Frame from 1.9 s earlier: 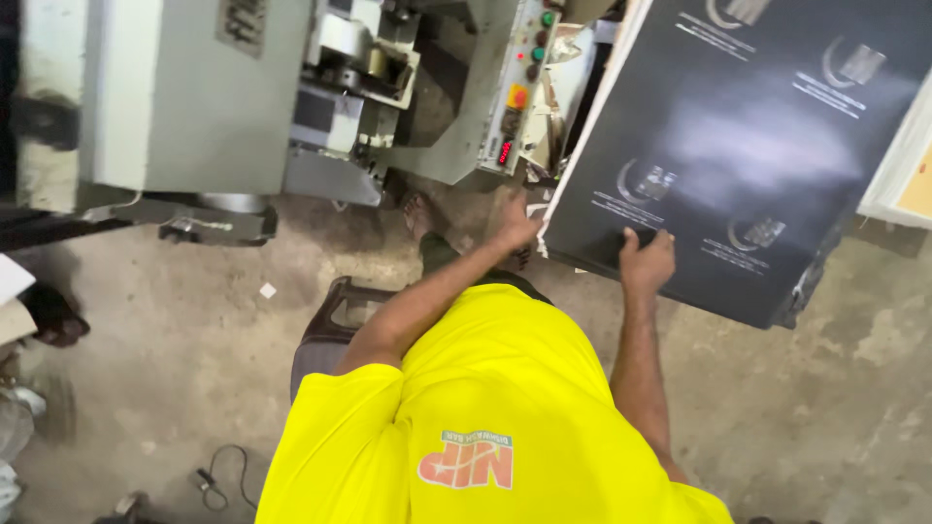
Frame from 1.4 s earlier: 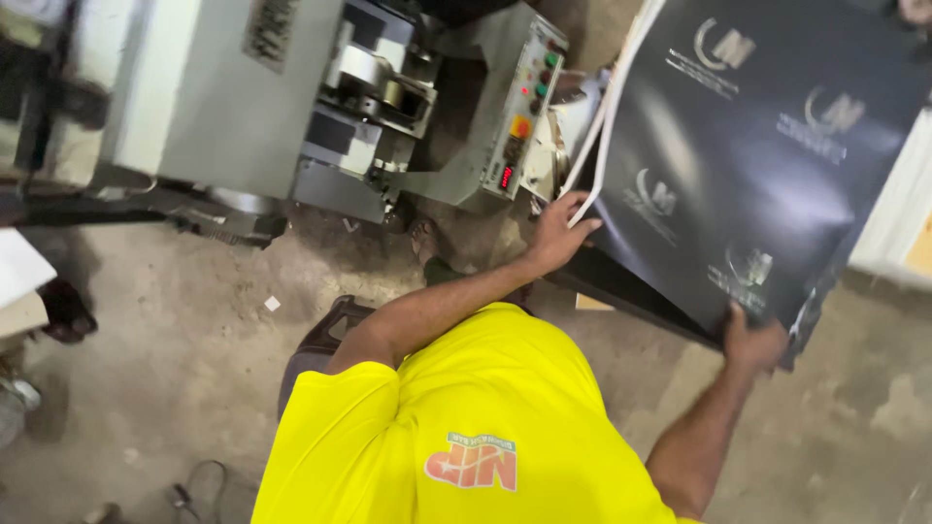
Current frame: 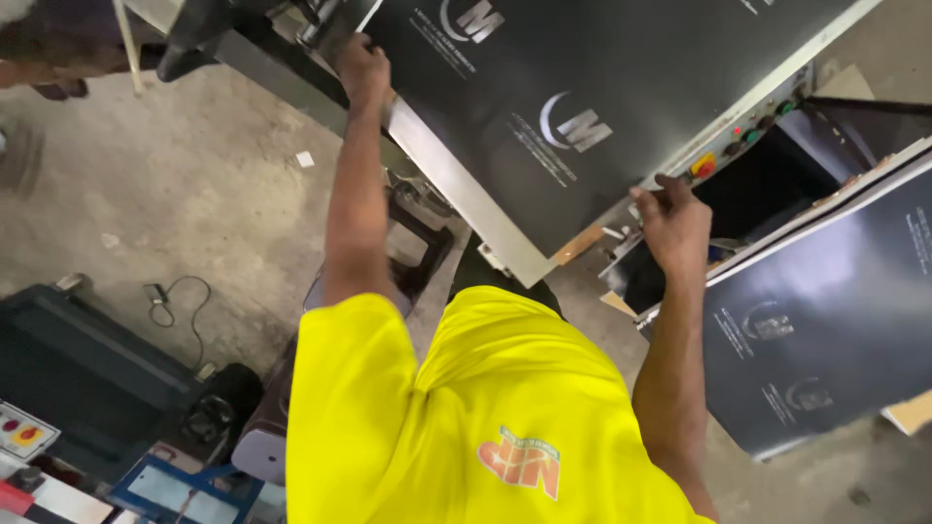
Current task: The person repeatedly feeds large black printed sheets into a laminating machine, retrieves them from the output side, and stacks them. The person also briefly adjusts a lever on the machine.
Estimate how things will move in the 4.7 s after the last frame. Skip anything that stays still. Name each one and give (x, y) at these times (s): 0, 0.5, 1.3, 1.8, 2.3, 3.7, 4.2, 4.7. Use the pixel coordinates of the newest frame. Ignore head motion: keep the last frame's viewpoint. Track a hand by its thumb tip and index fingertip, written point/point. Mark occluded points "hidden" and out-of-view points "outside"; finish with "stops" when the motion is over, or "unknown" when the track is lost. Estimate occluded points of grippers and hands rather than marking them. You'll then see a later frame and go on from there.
left hand: (382, 47)/(380, 38) (111, 103)/(75, 78) unknown
right hand: (640, 199)/(654, 177) (635, 245)/(642, 206) (598, 228)/(598, 207) (593, 222)/(594, 204) (596, 227)/(596, 210) (592, 276)/(602, 260) (571, 229)/(577, 208) (504, 45)/outside

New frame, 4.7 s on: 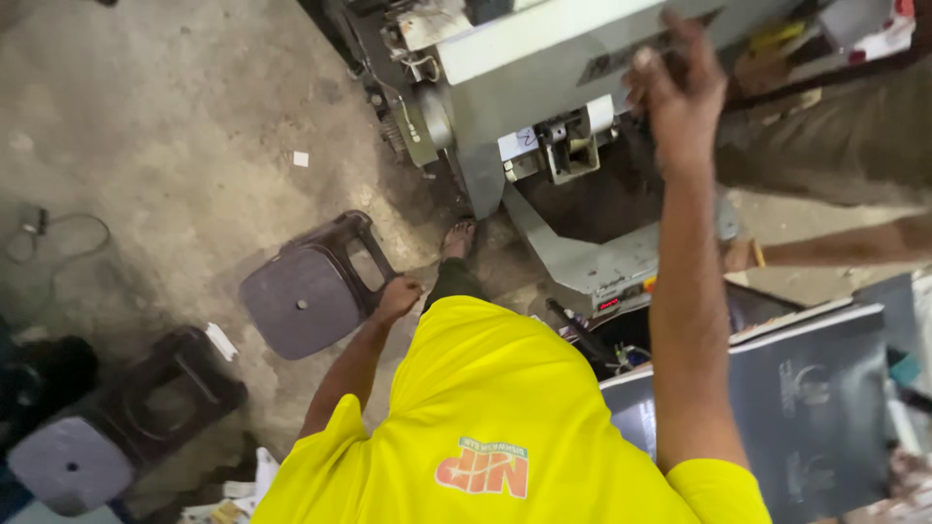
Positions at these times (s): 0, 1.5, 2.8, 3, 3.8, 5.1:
left hand: (424, 286)/(422, 289) (398, 305)/(397, 301) (419, 304)/(417, 303) (418, 303)/(417, 302) (421, 301)/(417, 301) (397, 267)/(397, 264)
right hand: (642, 63)/(658, 34) outside/(591, 12) outside outside (724, 1)/outside (528, 325)/(531, 322)

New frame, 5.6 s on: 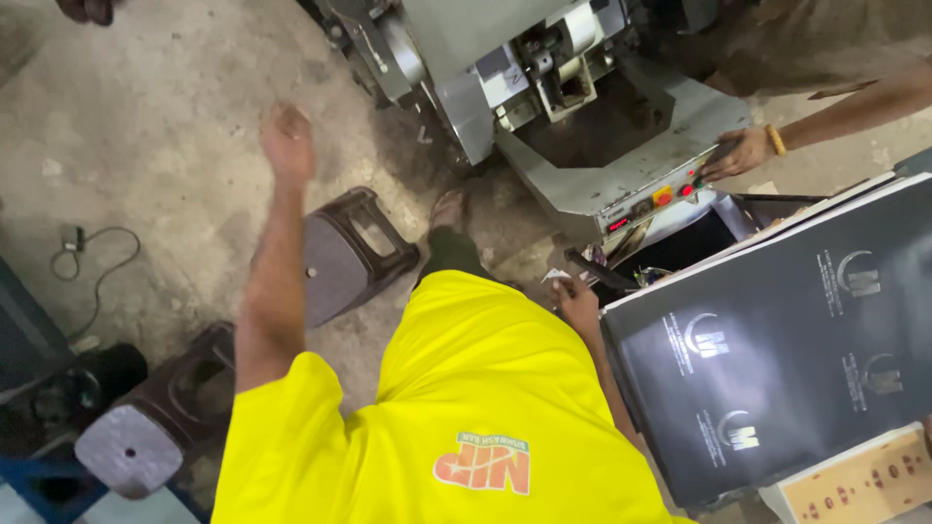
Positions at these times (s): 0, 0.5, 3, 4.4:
right hand: (555, 282)/(559, 278) (539, 301)/(541, 302) (564, 333)/(560, 332) (542, 310)/(546, 311)

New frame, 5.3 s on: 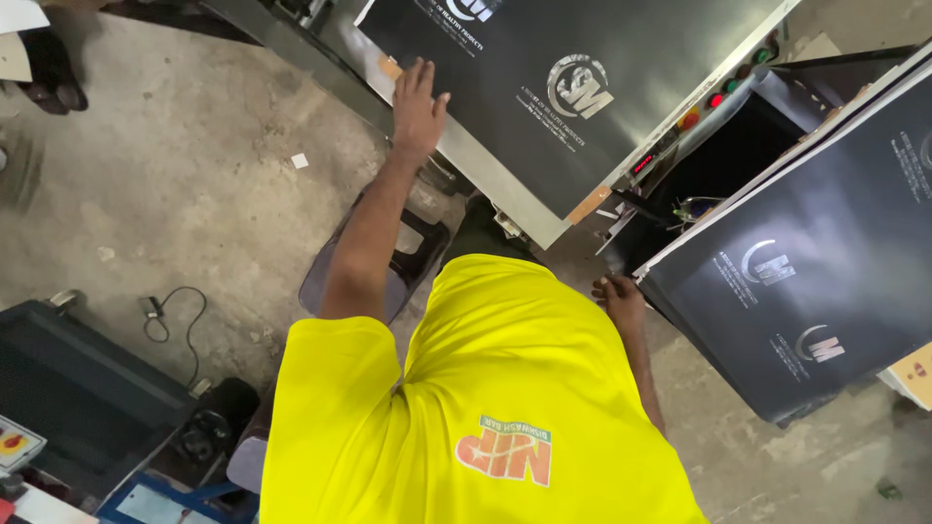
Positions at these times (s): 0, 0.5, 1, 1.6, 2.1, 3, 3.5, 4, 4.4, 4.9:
left hand: (446, 96)/(429, 63) (432, 66)/(398, 24) (425, 69)/(392, 26) (409, 66)/(389, 36) unknown
right hand: (605, 280)/(604, 276) (601, 285)/(601, 283) (597, 270)/(596, 268) (596, 265)/(597, 265) (605, 257)/(606, 253) (519, 19)/outside outside outside outside outside

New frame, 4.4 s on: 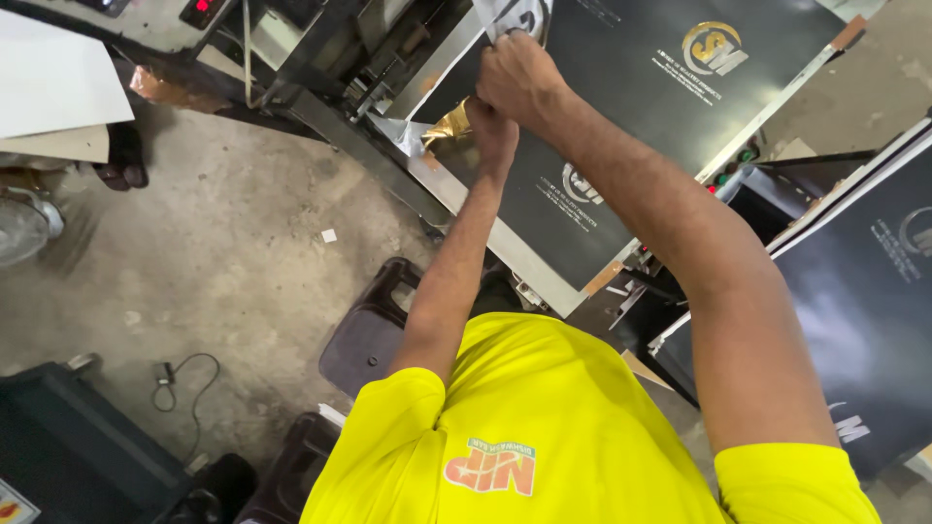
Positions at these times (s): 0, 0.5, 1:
gold and silver foil strip: (469, 111) (505, 102) (525, 211)
left hand: (512, 89)/(512, 100) (541, 113)/(547, 115) (511, 314)/(510, 307)
right hand: (503, 91)/(510, 90) (528, 87)/(529, 71) (533, 180)/(520, 156)

